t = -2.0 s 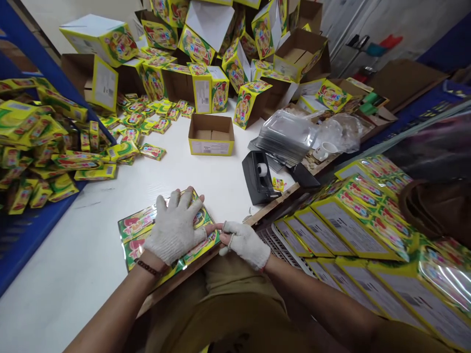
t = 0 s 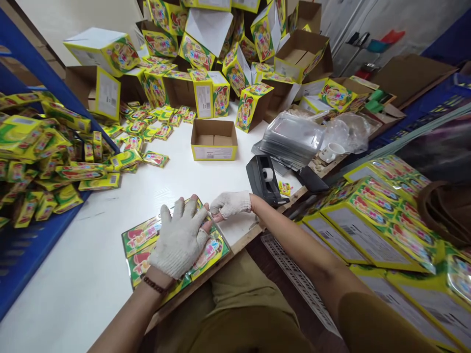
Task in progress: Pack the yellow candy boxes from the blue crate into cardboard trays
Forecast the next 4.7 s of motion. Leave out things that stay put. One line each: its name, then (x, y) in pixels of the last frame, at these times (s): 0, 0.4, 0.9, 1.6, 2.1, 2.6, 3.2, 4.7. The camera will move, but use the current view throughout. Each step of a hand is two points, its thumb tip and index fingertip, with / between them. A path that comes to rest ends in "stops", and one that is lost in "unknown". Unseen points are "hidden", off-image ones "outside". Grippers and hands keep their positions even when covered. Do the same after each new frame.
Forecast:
filled yellow candy tray with clear cover: (175, 249) (174, 252) (181, 235) (194, 198) (198, 200) (196, 203) (198, 203) (192, 191)
left hand: (206, 224)/(207, 207) (206, 225)/(207, 207) (180, 282)/(194, 264) (204, 231)/(213, 218) (203, 232)/(203, 236) (201, 238)/(215, 228) (215, 226)/(210, 231) (204, 219)/(209, 217)
right hand: (214, 222)/(222, 219) (211, 226)/(214, 222) (289, 191)/(286, 193) (286, 210)/(286, 217) (254, 226)/(257, 233) (215, 227)/(222, 238) (215, 230)/(226, 233) (282, 190)/(279, 197)

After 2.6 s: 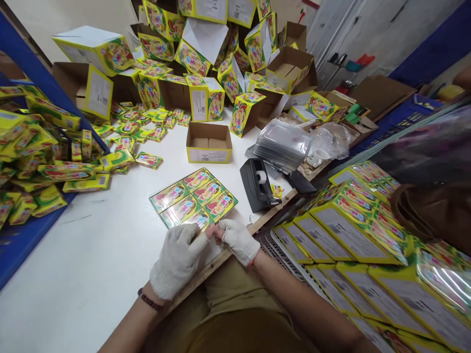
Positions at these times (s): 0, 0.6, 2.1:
filled yellow candy tray with clear cover: (194, 203) (194, 203) (188, 191)
left hand: (197, 238)/(212, 229) (211, 226)/(207, 232) (201, 220)/(205, 218)
right hand: (212, 227)/(219, 238) (212, 231)/(222, 234) (275, 191)/(273, 198)

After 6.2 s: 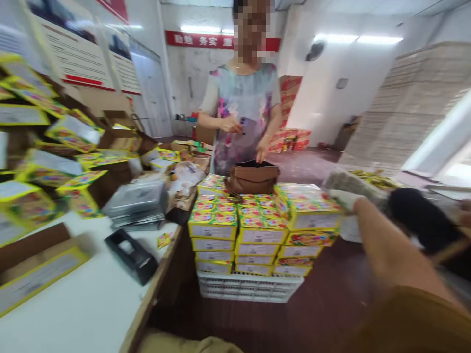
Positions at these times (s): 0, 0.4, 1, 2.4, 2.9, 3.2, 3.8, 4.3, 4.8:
open cardboard tray with yellow sides: (35, 267) (35, 267) hidden outside outside outside outside outside outside

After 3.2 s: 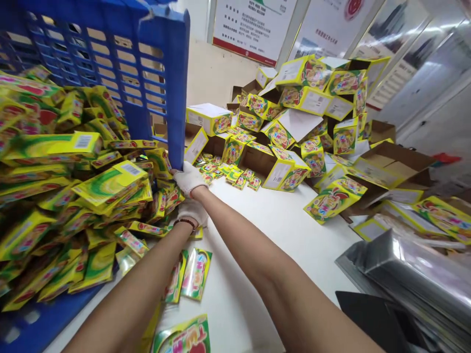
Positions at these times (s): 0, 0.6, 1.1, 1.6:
blue plastic crate: (81, 157) (66, 184) outside outside
right hand: (168, 170)/(174, 169) (205, 201)/(202, 193) outside/(289, 348) unknown

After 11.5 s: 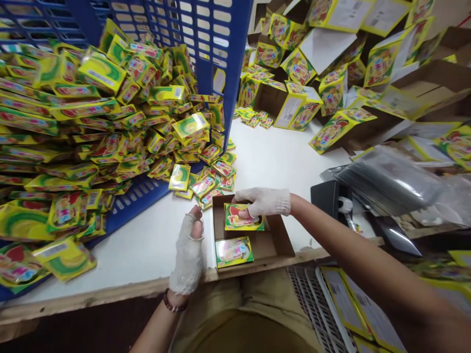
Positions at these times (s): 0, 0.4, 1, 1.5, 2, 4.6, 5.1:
stack of yellow candy boxes: (243, 217) (229, 229) (226, 231) (223, 230) (228, 229) (232, 229) (232, 229)
stack of yellow candy boxes: (180, 177) (180, 177) (179, 179) (179, 179) hidden (212, 164) (283, 175)
left hand: (199, 220)/(198, 206) (214, 224)/(216, 211) (183, 189)/(176, 179) (186, 187)/(176, 177) unknown
right hand: (237, 217)/(233, 213) (221, 220)/(226, 228) (219, 221)/(223, 222) (217, 220)/(220, 219) (220, 216)/(225, 217) (247, 150)/(231, 147) (280, 185)/(278, 167)

